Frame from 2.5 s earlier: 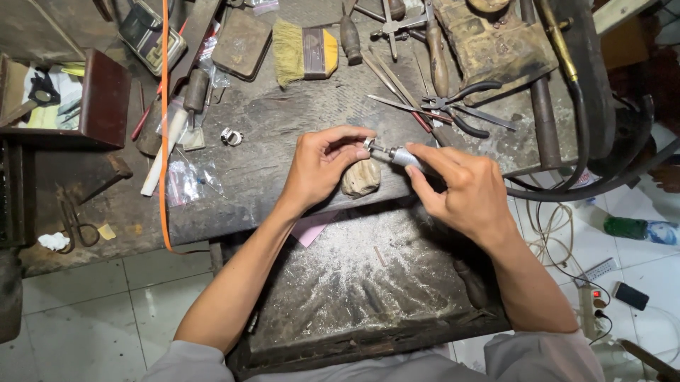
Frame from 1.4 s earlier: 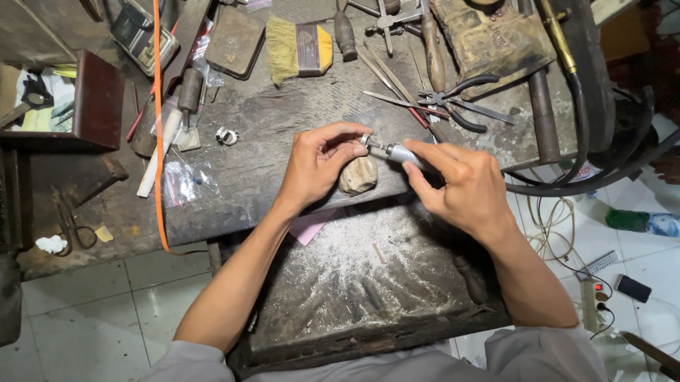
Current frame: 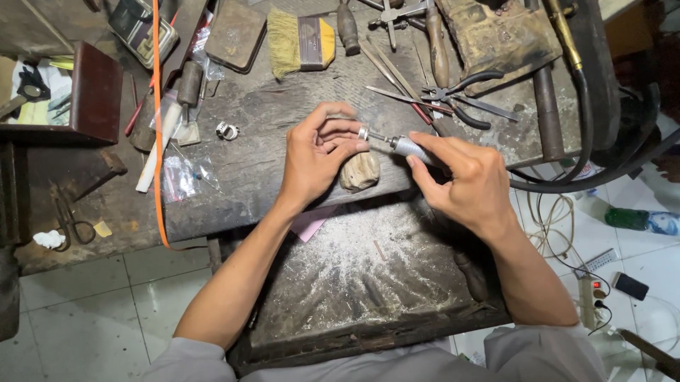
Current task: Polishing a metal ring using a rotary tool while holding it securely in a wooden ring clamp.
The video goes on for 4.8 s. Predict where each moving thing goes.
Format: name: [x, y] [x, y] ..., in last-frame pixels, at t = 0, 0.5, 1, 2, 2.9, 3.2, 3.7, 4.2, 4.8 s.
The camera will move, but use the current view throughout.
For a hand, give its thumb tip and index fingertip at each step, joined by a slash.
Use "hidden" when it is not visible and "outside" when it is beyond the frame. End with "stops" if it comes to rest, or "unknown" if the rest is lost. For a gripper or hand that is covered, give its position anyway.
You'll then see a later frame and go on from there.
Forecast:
silver ring: [363, 134] [366, 137] [366, 138] [361, 132] [369, 142] [376, 144] stops
rotary tool handpiece: [412, 150] [410, 155] [410, 150] [416, 135] [423, 159] [416, 160] [411, 158] [410, 150] [412, 151]
left hand: [369, 141]/[356, 112] [372, 145]/[368, 122] [376, 144]/[370, 125] [369, 144]/[362, 116] [361, 143]/[372, 123] [366, 145]/[377, 128] [364, 146]/[373, 133] stops
right hand: [412, 158]/[411, 144] [409, 162]/[407, 147] [409, 159]/[407, 145] [412, 141]/[419, 115] [420, 169]/[418, 148] [414, 167]/[412, 151] [412, 165]/[408, 149] [411, 159]/[408, 141] [412, 159]/[410, 144]

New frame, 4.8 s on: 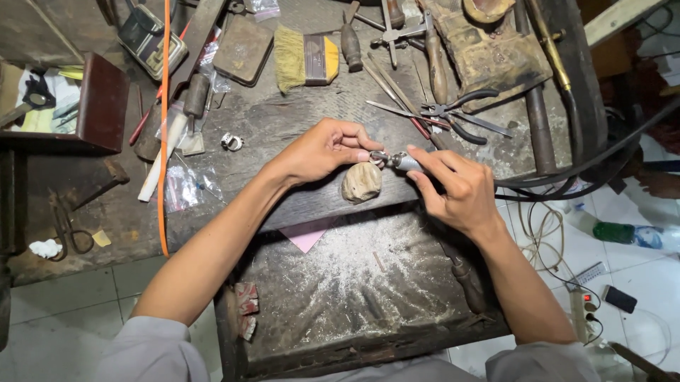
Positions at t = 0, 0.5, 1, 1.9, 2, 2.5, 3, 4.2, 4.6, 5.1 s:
left hand: [369, 157]/[377, 148] [370, 157]/[379, 147] [370, 157]/[378, 147] [370, 157]/[376, 147] [370, 158]/[377, 148] [371, 157]/[380, 145] [372, 155]/[386, 142] [373, 152]/[390, 140] stops

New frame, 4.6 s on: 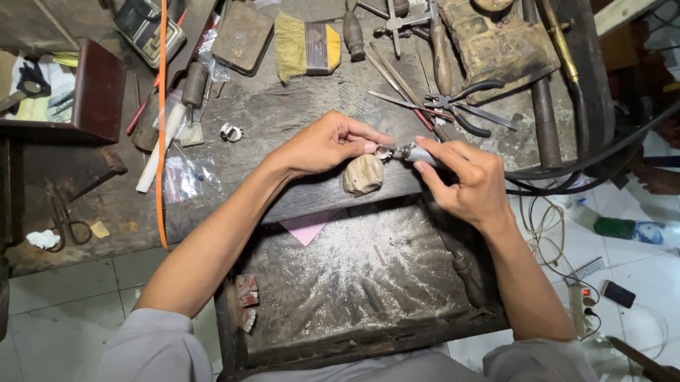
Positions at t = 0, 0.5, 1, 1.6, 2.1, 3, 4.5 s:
silver ring: [384, 153] [383, 154] [383, 153] [383, 152] [382, 150] [380, 149] [378, 139]
left hand: [375, 144]/[394, 133] [375, 144]/[394, 133] [376, 143]/[393, 132] [375, 144]/[392, 134] [375, 147]/[389, 136] [368, 150]/[379, 138] [379, 151]/[377, 130]

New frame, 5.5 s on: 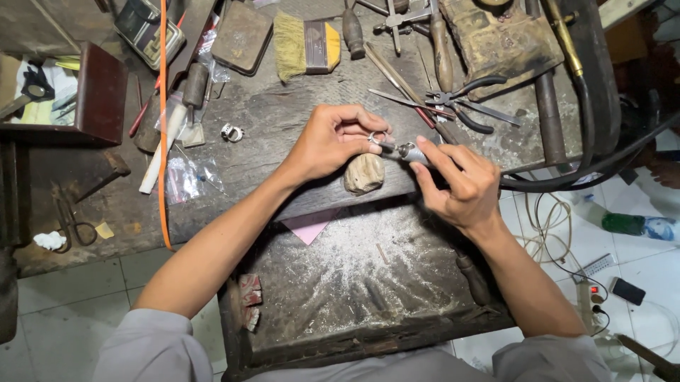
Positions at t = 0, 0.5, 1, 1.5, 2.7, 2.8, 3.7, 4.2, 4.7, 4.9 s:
left hand: [379, 150]/[377, 129] [380, 151]/[387, 126] [378, 150]/[393, 126] [377, 147]/[393, 124] [377, 146]/[398, 125] [375, 149]/[395, 128] [379, 148]/[397, 128] stops

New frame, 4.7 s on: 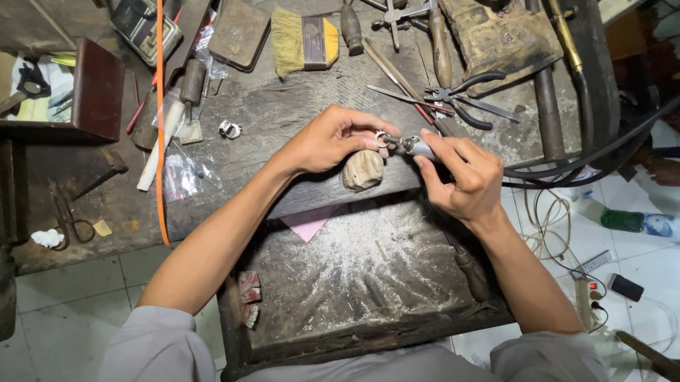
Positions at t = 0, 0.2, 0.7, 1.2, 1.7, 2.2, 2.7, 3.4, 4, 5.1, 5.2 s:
left hand: [377, 144]/[398, 126] [376, 146]/[396, 129] [374, 147]/[394, 129] [375, 148]/[389, 130] [376, 148]/[383, 126] [377, 149]/[378, 127] [377, 149]/[376, 127] [377, 150]/[375, 129] [377, 148]/[377, 128] [379, 146]/[392, 123] [378, 146]/[392, 124]

